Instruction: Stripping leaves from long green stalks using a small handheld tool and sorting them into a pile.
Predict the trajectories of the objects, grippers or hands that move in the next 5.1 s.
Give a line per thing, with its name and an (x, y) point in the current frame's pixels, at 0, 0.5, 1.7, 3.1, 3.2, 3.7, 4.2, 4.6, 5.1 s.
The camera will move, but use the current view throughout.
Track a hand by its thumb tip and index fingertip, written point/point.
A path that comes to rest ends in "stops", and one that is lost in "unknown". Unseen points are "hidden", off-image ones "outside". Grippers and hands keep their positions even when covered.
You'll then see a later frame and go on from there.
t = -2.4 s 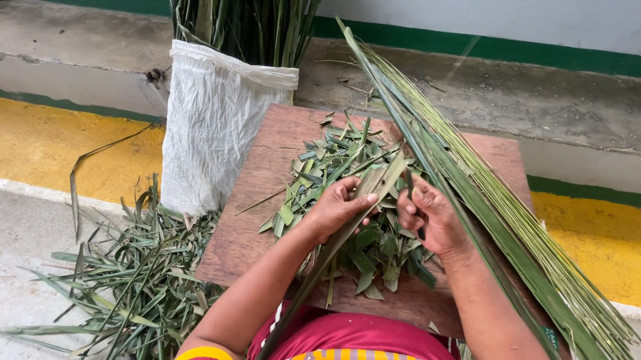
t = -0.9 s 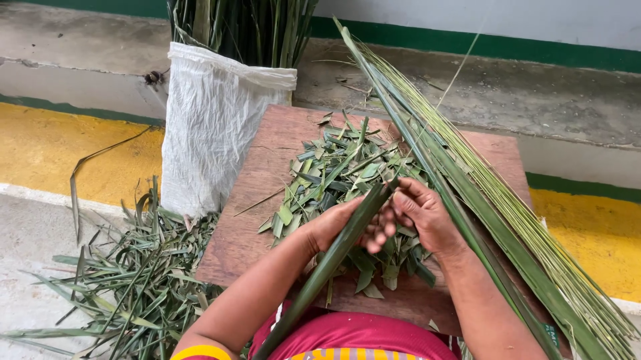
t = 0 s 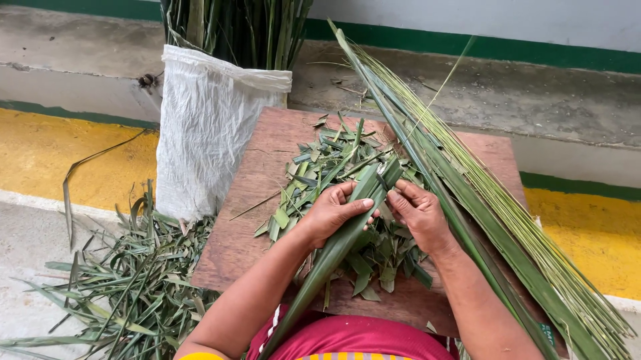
long green palm leaf with thin midrib: (357, 212) (367, 205) (365, 201) (375, 190) (376, 188) (370, 189) (373, 194) (368, 198) (368, 187)
small dark knife: (385, 184) (406, 174) (384, 189) (384, 188) (384, 188) (389, 184) (391, 189) (393, 194) (373, 193)
left hand: (370, 201)/(376, 192) (376, 214)/(375, 205) (371, 205)/(374, 195) (358, 219)/(375, 185) (359, 221)/(377, 185) (363, 219)/(377, 186) (370, 222)/(386, 190) (371, 199)/(374, 186) (361, 207)/(366, 188)
right hand: (391, 196)/(383, 184) (402, 187)/(407, 163) (388, 198)/(384, 192) (388, 195)/(383, 178) (388, 195)/(384, 179) (395, 197)/(390, 177) (411, 182)/(412, 160) (398, 194)/(390, 176) (379, 206)/(378, 180)

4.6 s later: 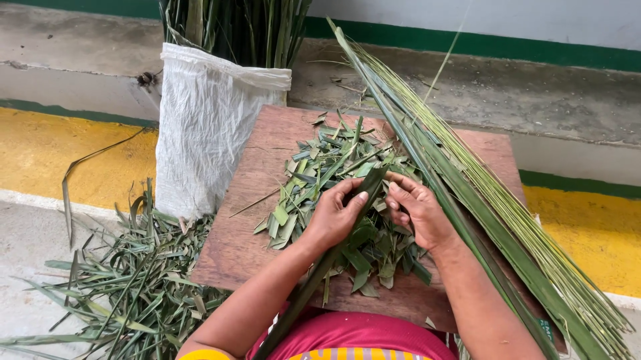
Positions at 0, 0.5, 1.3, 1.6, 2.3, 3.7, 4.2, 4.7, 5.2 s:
long green palm leaf with thin midrib: (365, 194) (364, 183) (370, 185) (372, 183) (356, 193) (359, 196) (361, 191) (368, 204) (362, 187)
small dark knife: (389, 190) (369, 189) (384, 185) (389, 176) hidden (373, 189) (386, 183) (399, 176) (405, 170)
left hand: (367, 195)/(370, 183) (358, 203)/(362, 184) (362, 212)/(369, 183) (363, 215)/(373, 187) (352, 182)/(361, 176) (367, 201)/(370, 190) (365, 200)/(360, 189) (356, 187)/(378, 186) (367, 196)/(366, 188)
right hand: (394, 190)/(386, 172) (376, 201)/(374, 177) (382, 196)/(383, 171) (387, 186)/(389, 161) (391, 190)/(388, 162) (379, 196)/(383, 170) (396, 186)/(397, 158) (407, 184)/(396, 169) (388, 192)/(377, 173)

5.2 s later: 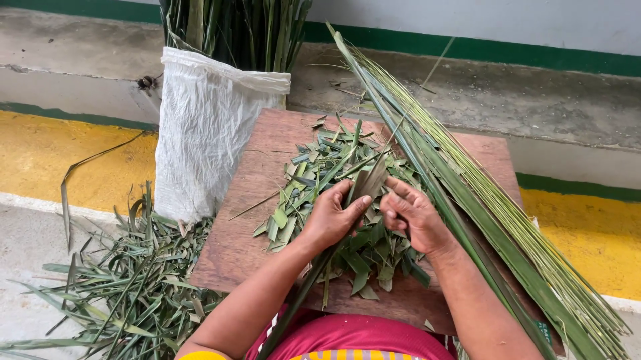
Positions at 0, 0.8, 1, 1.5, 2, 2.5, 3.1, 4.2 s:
long green palm leaf with thin midrib: (365, 190) (367, 202) (346, 206) (354, 213) (360, 224) (351, 237) (338, 261) (343, 237)
small dark knife: (408, 174) (416, 165) (416, 180) (417, 175) (409, 176) (385, 188) (438, 164) hidden
left hand: (370, 200)/(369, 191) (378, 211)/(378, 213) (355, 187)/(364, 200) (363, 204)/(368, 221) (373, 204)/(390, 195) (376, 205)/(381, 217) (383, 219)/(382, 232) (371, 202)/(377, 215)
right hand: (392, 196)/(379, 176) (414, 177)/(419, 157) (409, 179)/(416, 157) (417, 182)/(410, 176) (414, 185)/(408, 164) (393, 197)/(386, 183) (436, 173)/(431, 166) (406, 189)/(398, 168)

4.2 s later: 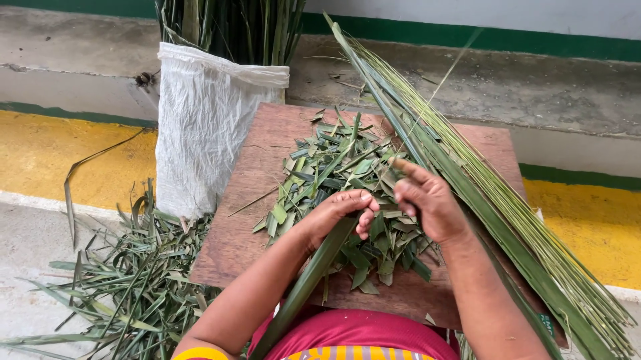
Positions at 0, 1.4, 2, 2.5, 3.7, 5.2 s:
long green palm leaf with thin midrib: (340, 232) (343, 247) (344, 254) (349, 242) (379, 198) (372, 203)
small dark knife: hidden (432, 163) (421, 163) (394, 180) (392, 183) hidden
left hand: (368, 196)/(374, 209) (378, 212)/(381, 226) (382, 215)/(385, 231) (377, 208)/(382, 223) (377, 207)/(380, 200) (379, 209)/(387, 211)
right hand: (403, 182)/(395, 161) (434, 166)/(428, 150) (424, 172)/(419, 163) (405, 188)/(395, 174) (395, 190)/(387, 176) (410, 179)/(400, 161)

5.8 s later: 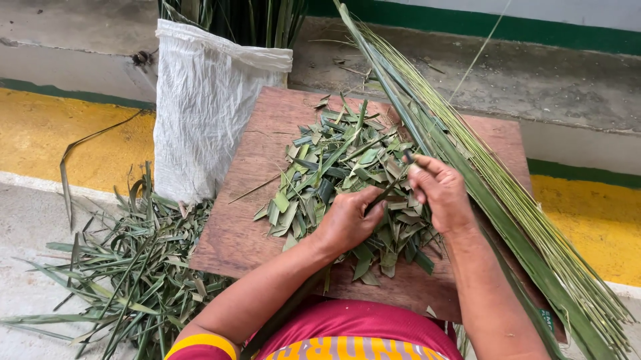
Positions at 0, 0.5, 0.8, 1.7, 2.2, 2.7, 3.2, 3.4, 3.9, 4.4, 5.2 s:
long green palm leaf with thin midrib: (377, 201) (364, 205) (364, 208) (359, 211) (366, 202) (361, 193) (353, 190) (356, 197) (364, 204) (373, 192) (362, 195)
small dark knife: (410, 160) (387, 176) (391, 170) (420, 178) (420, 180) (412, 179) (393, 199) (390, 201) (409, 172) (405, 186) (383, 178)
left hand: (384, 204)/(387, 196) (373, 180)/(380, 198) (377, 184)/(382, 201) (377, 185)/(373, 178) (372, 181)/(363, 186) (366, 179)/(370, 173) (363, 174)/(365, 170) (368, 181)/(370, 174) (376, 192)/(374, 192) (377, 197)/(377, 195) (369, 184)/(373, 181)
right hand: (413, 170)/(406, 160) (394, 186)/(384, 166) (399, 179)/(389, 166) (388, 186)/(384, 171) (388, 186)/(393, 182) (411, 167)/(414, 151) (392, 182)/(375, 164) (386, 186)/(373, 173) (398, 173)/(403, 146) (408, 171)/(398, 157) (383, 183)/(386, 157)

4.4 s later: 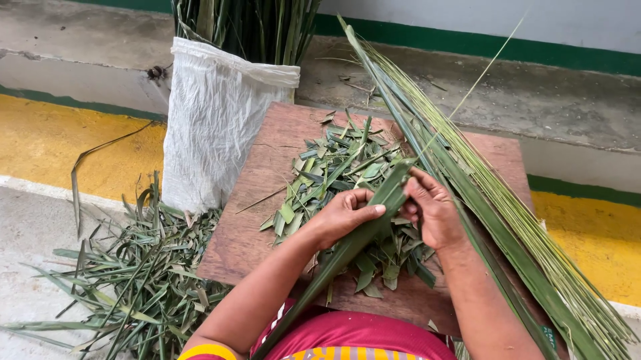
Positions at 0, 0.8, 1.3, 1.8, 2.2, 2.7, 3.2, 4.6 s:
long green palm leaf with thin midrib: (379, 205) (368, 207) (370, 199) (378, 182) (389, 188) (390, 186) (393, 194) (381, 195)
small dark knife: (411, 200) (388, 191) (414, 185) (406, 207) (411, 206) (405, 182) (441, 168) (411, 169)
left hand: (383, 210)/(383, 208) (375, 197)/(379, 194) (376, 205)/(376, 199) (366, 206)/(381, 176) (370, 219)/(391, 188) (372, 220)/(393, 190) (371, 222)/(395, 195) (372, 219)/(381, 207)
right hand: (413, 185)/(404, 171) (389, 196)/(392, 171) (400, 184)/(407, 161) (404, 188)/(395, 169) (407, 188)/(399, 183) (403, 189)/(403, 167) (435, 169)/(441, 146) (406, 176)/(409, 154)

